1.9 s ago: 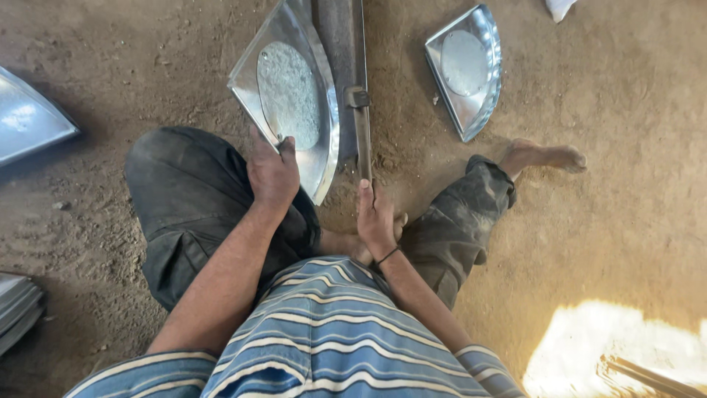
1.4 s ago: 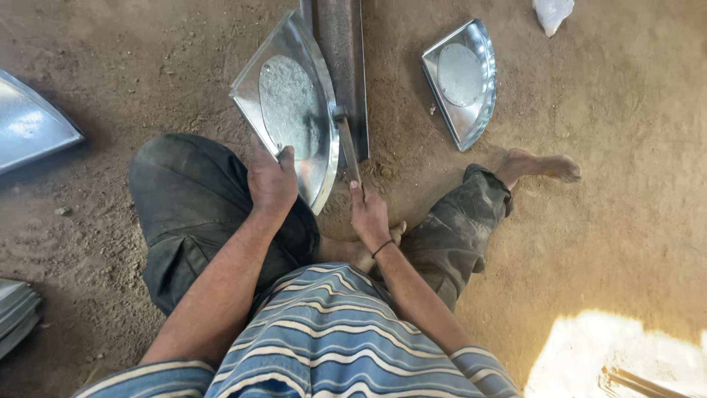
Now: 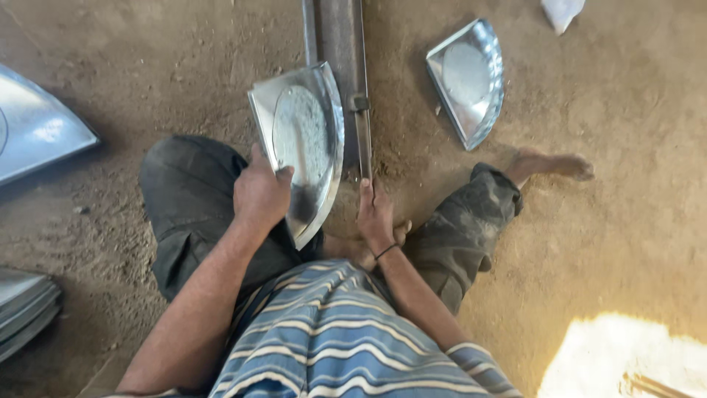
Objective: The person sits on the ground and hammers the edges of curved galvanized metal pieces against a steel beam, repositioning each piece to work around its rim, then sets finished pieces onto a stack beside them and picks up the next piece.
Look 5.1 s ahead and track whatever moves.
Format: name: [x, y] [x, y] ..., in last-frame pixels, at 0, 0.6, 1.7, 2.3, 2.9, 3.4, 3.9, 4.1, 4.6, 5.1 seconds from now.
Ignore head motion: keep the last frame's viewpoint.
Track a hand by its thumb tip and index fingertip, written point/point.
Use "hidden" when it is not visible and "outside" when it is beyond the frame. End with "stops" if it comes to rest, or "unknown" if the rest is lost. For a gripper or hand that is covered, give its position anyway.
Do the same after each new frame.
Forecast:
quarter-circle galvanized metal tray: [300, 144] [297, 157] [294, 169] [290, 176] [253, 169] [242, 177] [242, 171] [240, 169] [243, 155] [254, 137]
wooden-handled hammer: [363, 144] [358, 145] [345, 146] [343, 146] [395, 175] [400, 194] [359, 191] [376, 192] [352, 210] [367, 205]
left hand: [290, 170]/[258, 149] [283, 180]/[260, 156] [277, 185]/[243, 147] [273, 191]/[242, 155] [211, 168]/[209, 159] [206, 156]/[197, 152] [205, 150]/[198, 140] [209, 150]/[201, 137] [208, 142]/[200, 130] [226, 134]/[210, 117]
right hand: [363, 175]/[360, 186] [361, 182]/[359, 194] [353, 175]/[356, 189] [347, 177]/[350, 188] [381, 206]/[385, 212] [371, 206]/[374, 214] [342, 208]/[346, 209] [350, 209]/[354, 211] [338, 229]/[345, 229] [341, 221]/[343, 226]

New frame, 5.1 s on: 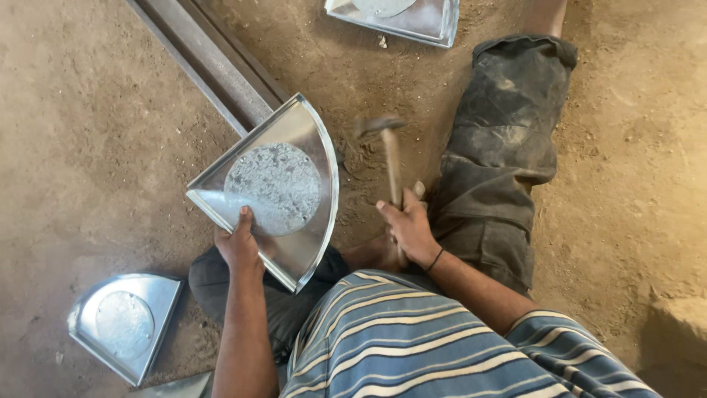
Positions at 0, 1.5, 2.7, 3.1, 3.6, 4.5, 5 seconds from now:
quarter-circle galvanized metal tray: [272, 192] [268, 128] [262, 110] [264, 110] [265, 115] [228, 150] [253, 139]
wooden-handled hammer: [393, 175] [381, 177] [400, 176] [409, 173] [379, 185] [361, 182] [350, 158]
left hand: [248, 209]/[236, 204] [248, 157]/[240, 176] [246, 144]/[254, 167] [250, 140]/[257, 165] [244, 147]/[255, 167] [253, 165]/[247, 168] [279, 153]/[272, 164]
right hand: [378, 207]/[387, 208] [370, 209]/[377, 207] [388, 213]/[396, 196] [387, 208]/[393, 206] [375, 211]/[381, 207] [379, 214]/[393, 210] [369, 177]/[377, 170]

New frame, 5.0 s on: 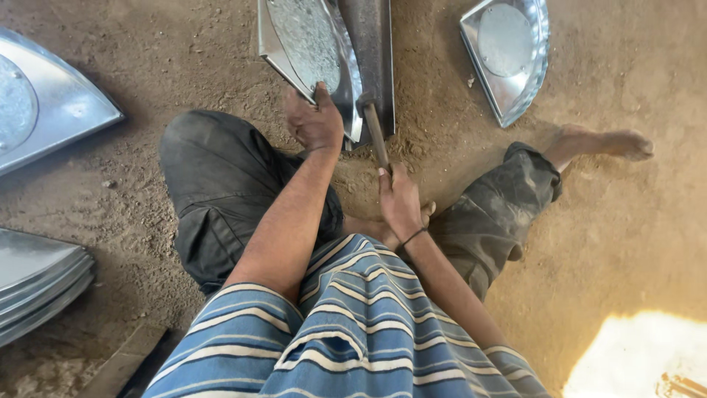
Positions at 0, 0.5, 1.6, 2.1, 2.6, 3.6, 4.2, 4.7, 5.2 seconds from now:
quarter-circle galvanized metal tray: [307, 46] [311, 60] [311, 54] [310, 49] [307, 44] [310, 43] [310, 42] [303, 72] [309, 78]
wooden-handled hammer: [377, 142] [382, 136] [384, 163] [381, 142] [375, 116] [371, 111] [367, 106] [428, 164] [441, 194]
left hand: [320, 81]/[300, 83] [323, 87]/[313, 94] [322, 87]/[304, 89] [321, 88]/[308, 82] [319, 87]/[295, 86] [318, 82]/[293, 74] [320, 83]/[294, 72] [306, 105]/[305, 109] [313, 114]/[318, 119]
right hand: [381, 169]/[388, 168] [390, 170]/[395, 173] [390, 196]/[395, 196] [384, 175]/[390, 173] [380, 151]/[384, 155] [377, 142]/[382, 148] [372, 137]/[378, 143] [413, 191]/[414, 199] [400, 219]/[405, 218]

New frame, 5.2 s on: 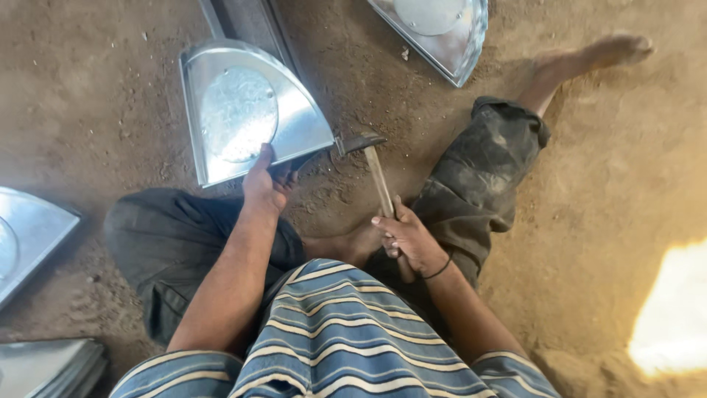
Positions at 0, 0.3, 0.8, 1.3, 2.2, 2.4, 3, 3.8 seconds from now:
quarter-circle galvanized metal tray: [245, 114] [242, 116] [228, 109] outside outside [25, 230] stops
quarter-circle galvanized metal tray: [435, 22] [435, 22] [435, 22] [435, 22] [435, 22] [435, 22] [441, 9] [442, 4]
wooden-handled hammer: [381, 190] [404, 172] [369, 185] [372, 184] [379, 198] [374, 216] stops
left hand: [266, 143]/[275, 146] [258, 143]/[269, 149] [240, 134]/[247, 136] [11, 213]/[28, 204] outside [159, 198]/[112, 189] [171, 228]/[148, 214] [186, 205]/[160, 190]
right hand: [379, 216]/[386, 214] [374, 202]/[383, 202] [361, 210]/[367, 210] [381, 188]/[382, 195] [382, 208]/[382, 210] [383, 198]/[401, 207] [459, 80]/[474, 76] [459, 73]/[468, 70]

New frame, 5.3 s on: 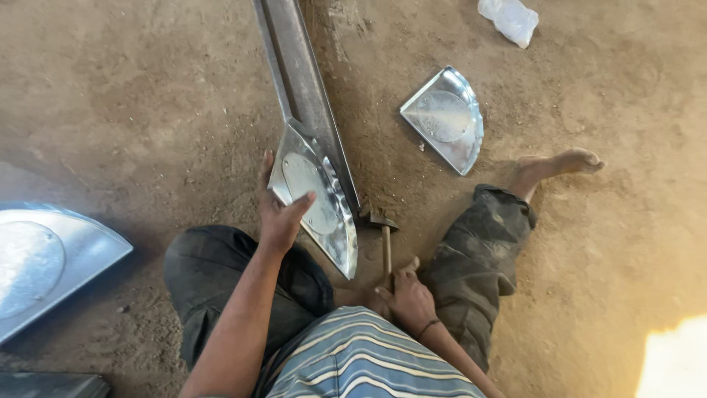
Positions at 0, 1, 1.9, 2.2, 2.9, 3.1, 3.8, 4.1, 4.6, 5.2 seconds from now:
quarter-circle galvanized metal tray: [313, 197] [252, 156] [262, 162] [264, 163] [270, 182] [271, 187] [274, 197] [273, 203] [276, 206] [278, 212]
wooden-handled hammer: [387, 256] [366, 236] [348, 216] [346, 214] [347, 211] [363, 216] [357, 210] [353, 196] [356, 214] [357, 201]
left hand: [307, 194]/[272, 155] [286, 175]/[257, 158] [278, 186]/[253, 160] [276, 189]/[252, 160] [270, 197]/[250, 163] [272, 202]/[250, 166] [273, 208]/[252, 169] [271, 210]/[251, 172] [270, 212]/[253, 175] [270, 207]/[256, 170]
right hand: [378, 286]/[393, 275] [378, 265]/[376, 279] [367, 240]/[367, 254] [366, 240]/[370, 252] [367, 236]/[369, 251] [368, 231]/[376, 233] [363, 238]/[363, 246] [365, 231]/[366, 249] [360, 233]/[363, 245] [369, 229]/[370, 251]

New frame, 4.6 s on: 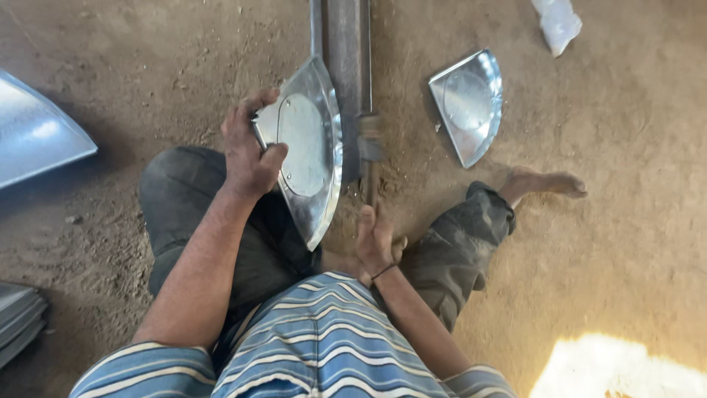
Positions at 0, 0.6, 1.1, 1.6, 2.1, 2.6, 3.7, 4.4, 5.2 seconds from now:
quarter-circle galvanized metal tray: [303, 148] [302, 155] [303, 156] [297, 172] [296, 179] [293, 185] [319, 174] [293, 185] [293, 182]
wooden-handled hammer: [371, 177] [375, 163] [354, 168] [368, 157] [354, 173] [357, 156] [347, 188] [366, 166] [359, 165]
left hand: [277, 149]/[268, 99] [279, 143]/[274, 94] [282, 141]/[281, 92] [277, 138]/[277, 95] [278, 143]/[281, 102] [277, 144]/[281, 107] [327, 162]/[309, 137] [276, 209]/[248, 182] [280, 205]/[252, 181]
right hand: [362, 196]/[359, 207] [372, 194]/[364, 215] [364, 195]/[360, 210] [369, 189]/[360, 206] [360, 196]/[356, 215] [358, 186]/[354, 202] [348, 222]/[351, 223] [365, 201]/[357, 214] [359, 195]/[357, 208]

